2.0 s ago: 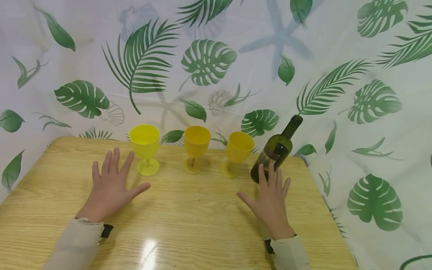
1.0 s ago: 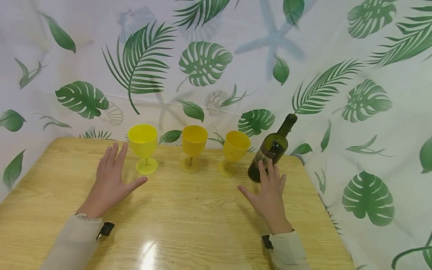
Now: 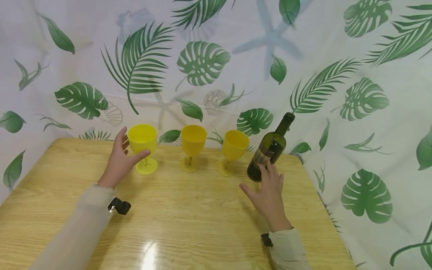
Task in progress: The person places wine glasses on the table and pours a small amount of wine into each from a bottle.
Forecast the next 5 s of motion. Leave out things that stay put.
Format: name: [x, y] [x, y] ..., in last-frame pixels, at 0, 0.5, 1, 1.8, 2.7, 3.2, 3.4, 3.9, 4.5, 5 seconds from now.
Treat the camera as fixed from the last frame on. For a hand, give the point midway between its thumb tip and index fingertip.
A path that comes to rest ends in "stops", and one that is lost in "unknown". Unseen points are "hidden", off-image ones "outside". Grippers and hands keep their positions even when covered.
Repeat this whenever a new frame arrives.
bright yellow plastic goblet: [143, 147] [145, 148] [146, 157] [157, 168] [164, 173] stops
dark green wine bottle: [270, 149] [270, 149] [270, 149] [270, 149] [270, 148] [270, 149] [270, 151] [268, 157] [261, 164] [256, 168]
left hand: [150, 138] [157, 140] [159, 150] [169, 159] [177, 165] [177, 165] [177, 165] [176, 164] stops
right hand: [253, 172] [255, 175] [254, 177] [266, 169] [275, 150] [273, 149] [273, 151] [270, 157] [266, 163] [261, 167]

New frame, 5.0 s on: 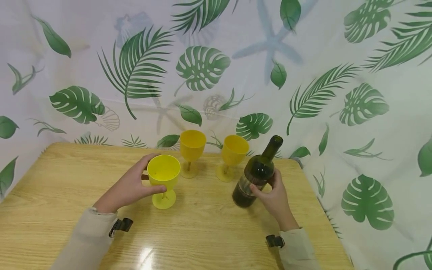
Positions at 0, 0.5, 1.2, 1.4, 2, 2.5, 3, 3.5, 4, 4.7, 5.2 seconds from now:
dark green wine bottle: [257, 173] [249, 176] [247, 176] [247, 176] [246, 177] [247, 177] [247, 176] [247, 176] [246, 178] [241, 180] [238, 180]
left hand: [176, 167] [176, 167] [176, 167] [177, 167] [177, 167] [177, 166] [180, 167] [183, 169] stops
right hand: [261, 172] [255, 174] [252, 174] [252, 174] [249, 174] [248, 172] [245, 173] [245, 173] [245, 174] [240, 174] [235, 174]

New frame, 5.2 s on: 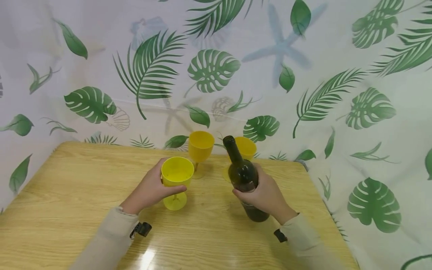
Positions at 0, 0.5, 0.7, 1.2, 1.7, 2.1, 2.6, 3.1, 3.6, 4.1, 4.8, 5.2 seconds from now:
dark green wine bottle: [246, 181] [248, 181] [245, 181] [239, 181] [240, 180] [241, 177] [241, 176] [241, 174] stops

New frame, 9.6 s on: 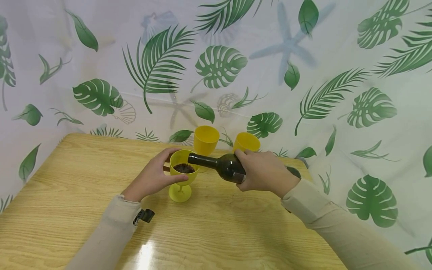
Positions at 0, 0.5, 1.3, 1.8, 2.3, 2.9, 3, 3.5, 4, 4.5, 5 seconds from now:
dark green wine bottle: [243, 170] [242, 169] [240, 168] [239, 169] [238, 170] [228, 172] [227, 173] [235, 169] [256, 166] [267, 170] [273, 170]
right hand: [244, 171] [242, 171] [239, 169] [239, 169] [239, 171] [232, 172] [230, 171] [234, 165] [255, 161] [266, 163] [272, 164]

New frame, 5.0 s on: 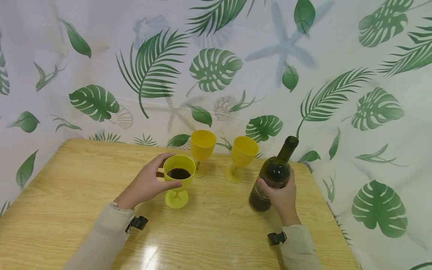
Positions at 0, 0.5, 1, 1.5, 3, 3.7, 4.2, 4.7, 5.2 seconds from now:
bright yellow plastic goblet: [179, 181] [178, 182] [179, 181] [179, 181] [164, 163] [158, 149] stops
left hand: [190, 166] [189, 166] [190, 166] [190, 168] [175, 152] [169, 141] [172, 148] [205, 154] [208, 143]

